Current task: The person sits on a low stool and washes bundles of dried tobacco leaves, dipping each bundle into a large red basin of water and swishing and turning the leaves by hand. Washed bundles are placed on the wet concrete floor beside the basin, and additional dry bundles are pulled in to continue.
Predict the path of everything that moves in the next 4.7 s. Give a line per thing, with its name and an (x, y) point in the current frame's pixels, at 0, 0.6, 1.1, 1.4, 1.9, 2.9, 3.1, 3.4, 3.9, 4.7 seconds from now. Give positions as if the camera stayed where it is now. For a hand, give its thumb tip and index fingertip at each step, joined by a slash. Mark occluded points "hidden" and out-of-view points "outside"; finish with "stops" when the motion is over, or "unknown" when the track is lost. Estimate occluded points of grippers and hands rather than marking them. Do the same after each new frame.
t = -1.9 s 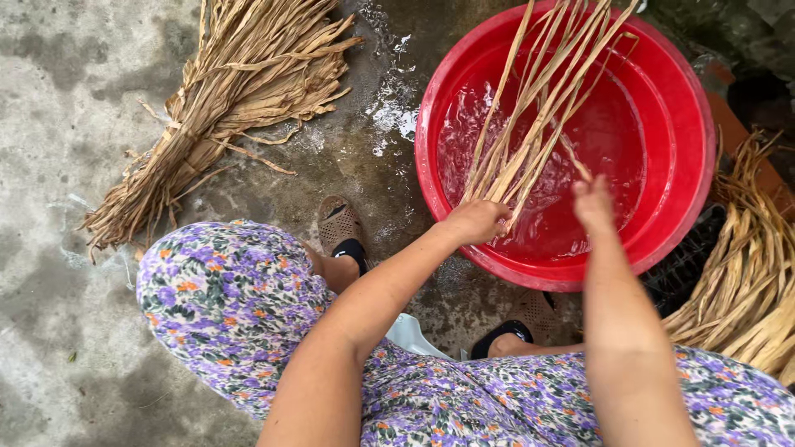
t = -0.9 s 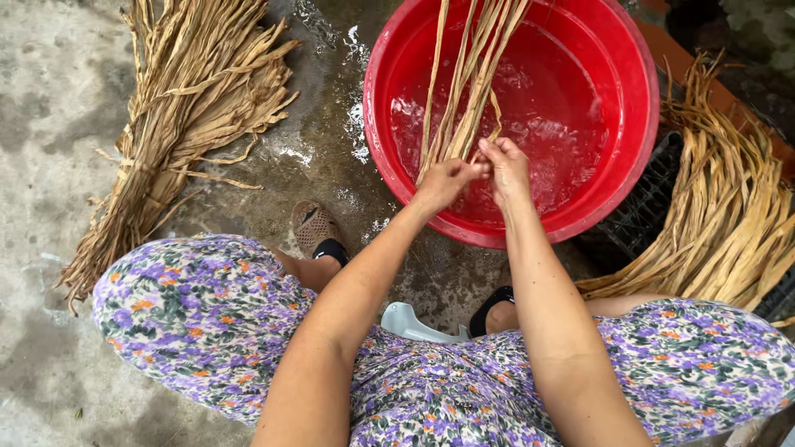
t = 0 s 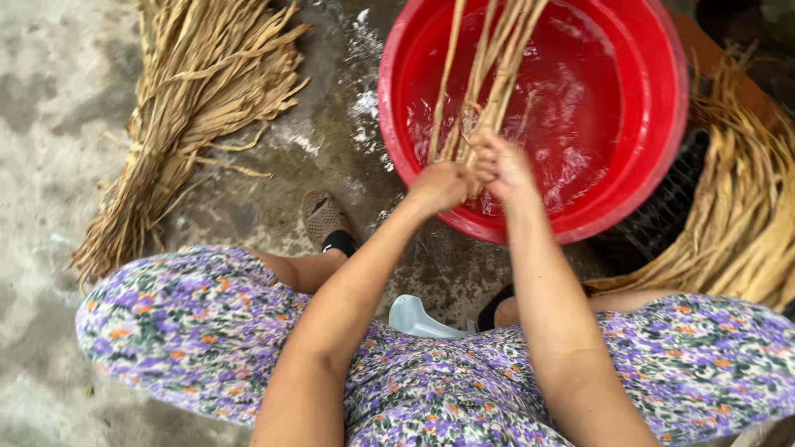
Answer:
small bunch of long tan dried leaves: (487, 87) (477, 95) (478, 97) (474, 105) (494, 79) (473, 126) (367, 60) (305, 5) (431, 85) (375, 49)
left hand: (472, 180)/(466, 193) (389, 73)/(409, 51) (440, 133)/(450, 131) (467, 167)/(467, 161) (472, 163)/(465, 176) (429, 142)/(429, 164) (326, 87)/(344, 96) (331, 44)/(341, 46) (435, 145)/(438, 148) (367, 103)/(372, 114)
right hand: (487, 129)/(478, 143) (598, 118)/(583, 126) (522, 161)/(520, 164) (473, 147)/(468, 155) (487, 127)/(472, 137) (549, 108)/(544, 109) (597, 129)/(585, 124) (455, 154)/(454, 155) (465, 148)/(458, 149) (610, 122)/(596, 122)

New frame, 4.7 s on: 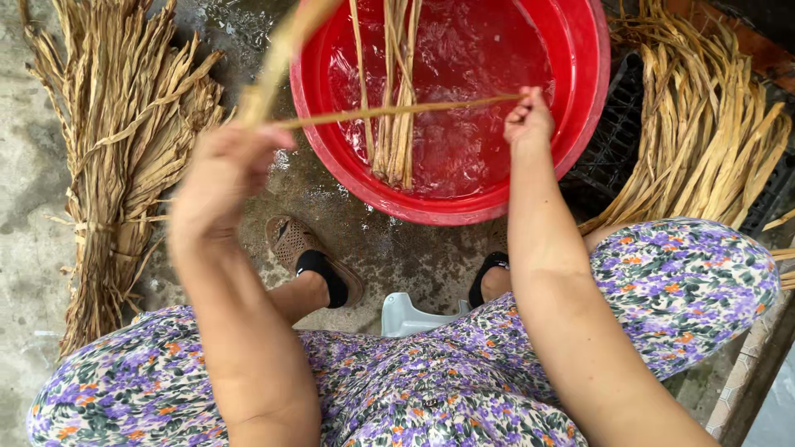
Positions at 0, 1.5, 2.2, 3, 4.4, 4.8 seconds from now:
small bunch of long tan dried leaves: (276, 75) (335, 113) (405, 112) (358, 118) (392, 106) (167, 68)
left hand: (272, 138)/(282, 146) (370, 142)/(381, 137) (409, 172)/(408, 186) (364, 161)/(367, 179) (395, 157)/(395, 163) (202, 119)/(219, 121)
right hand: (542, 76)/(528, 79) (430, 148)/(431, 149) (450, 106)/(444, 117) (455, 97)/(446, 117) (430, 117)/(430, 111) (549, 83)/(526, 85)

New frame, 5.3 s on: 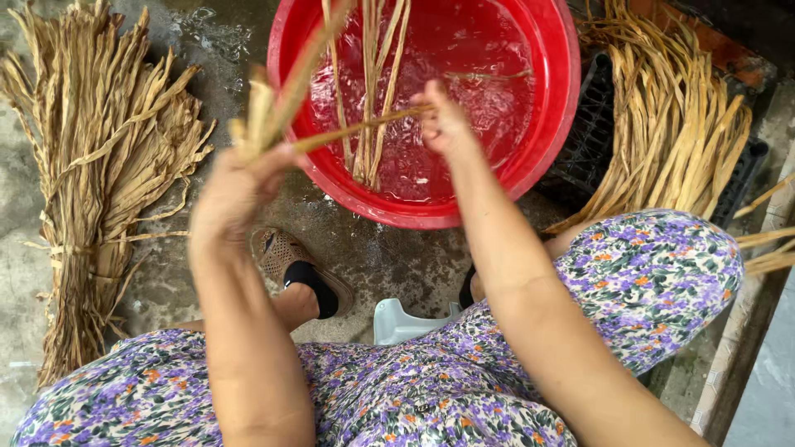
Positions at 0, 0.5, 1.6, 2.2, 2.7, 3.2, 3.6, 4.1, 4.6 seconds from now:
small bunch of long tan dried leaves: (273, 106) (153, 100) (317, 106) (346, 126) (203, 121) (155, 107) (65, 141) (126, 124) (322, 106)
left hand: (291, 157)/(295, 157) (199, 116)/(208, 103) (316, 166)/(327, 158) (350, 184)/(342, 179) (236, 171)/(238, 170) (194, 125)/(202, 124) (102, 140)/(123, 130) (175, 126)/(193, 122) (345, 143)/(354, 157)
right hand: (430, 78)/(410, 98) (374, 143)/(373, 143) (470, 78)/(459, 86) (440, 94)/(411, 102) (542, 95)/(527, 92) (369, 163)/(361, 163) (483, 87)/(470, 87) (512, 54)/(491, 56) (399, 139)/(402, 152)

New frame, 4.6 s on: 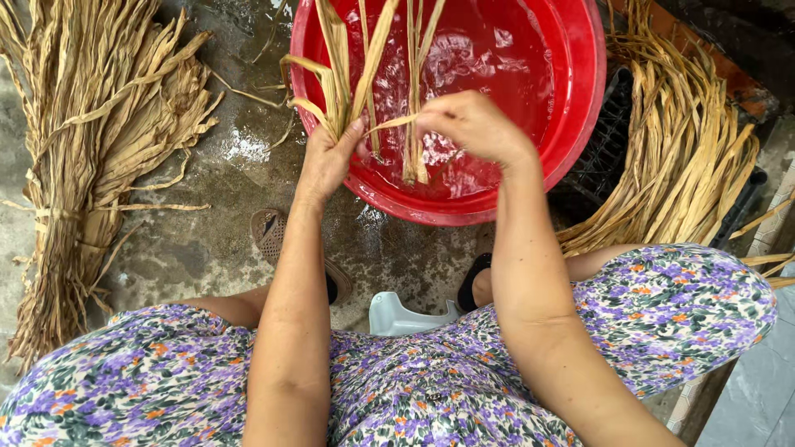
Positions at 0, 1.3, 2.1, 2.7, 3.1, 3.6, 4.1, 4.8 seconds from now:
small bunch of long tan dried leaves: (342, 81) (344, 88) (192, 68) (229, 75) (279, 79) (359, 79) (354, 75) (303, 79)
left hand: (359, 122)/(366, 138) (367, 125)/(376, 128) (227, 114)/(211, 81) (281, 92)/(289, 93) (319, 108)/(324, 107) (368, 133)/(358, 130) (360, 143)/(363, 140) (311, 144)/(313, 146)
right hand: (416, 124)/(417, 138) (401, 138)/(393, 142) (519, 84)/(507, 83) (429, 117)/(431, 116) (419, 130)/(414, 134) (371, 112)/(362, 111) (469, 48)/(466, 55) (434, 85)/(433, 89)

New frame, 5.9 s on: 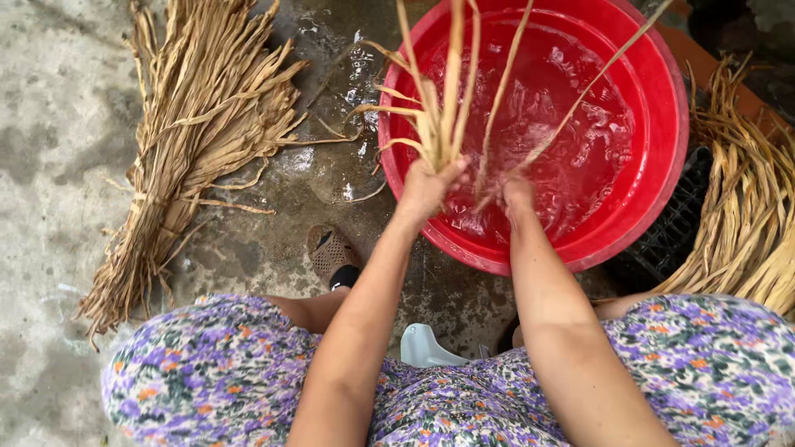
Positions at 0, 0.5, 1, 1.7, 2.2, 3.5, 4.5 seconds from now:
small bunch of long tan dried leaves: (441, 112) (464, 124) (393, 108) (217, 98) (386, 116) (414, 101) (456, 77)
left hand: (462, 161)/(463, 159) (461, 189)/(459, 180) (404, 161)/(410, 156) (268, 112)/(274, 96) (422, 145)/(425, 142) (447, 166)/(446, 160) (431, 168)/(441, 154)
right hand: (502, 173)/(497, 174) (492, 153)/(484, 154) (532, 130)/(498, 139) (479, 136)/(476, 139) (451, 142)/(466, 131) (487, 172)/(487, 180) (621, 132)/(606, 129)

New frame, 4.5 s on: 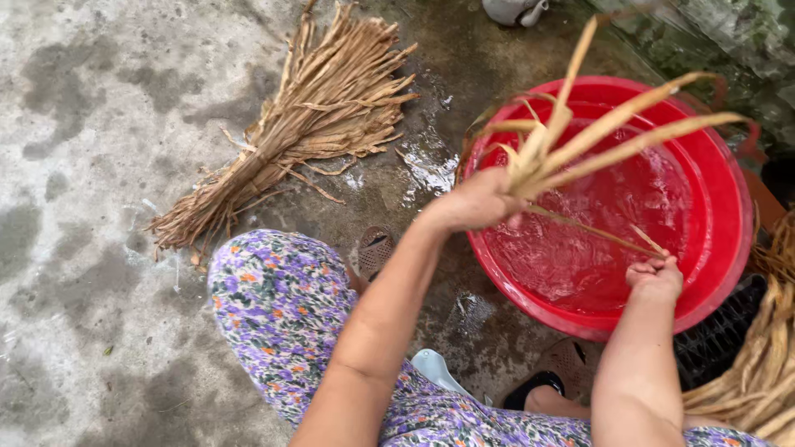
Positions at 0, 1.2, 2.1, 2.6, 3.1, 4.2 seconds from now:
small bunch of long tan dried leaves: (553, 149) (563, 151) (547, 216) (599, 158) (564, 187) (564, 179)
left hand: (521, 206)/(532, 199) (478, 192)/(467, 207) (483, 228)/(467, 241) (573, 208)/(566, 194) (516, 258)/(501, 239) (479, 222)/(457, 225)
right hand: (682, 247)/(669, 240) (690, 229)/(621, 229) (709, 232)/(677, 222) (635, 237)/(584, 244) (532, 229)/(552, 236) (540, 187)/(513, 194)

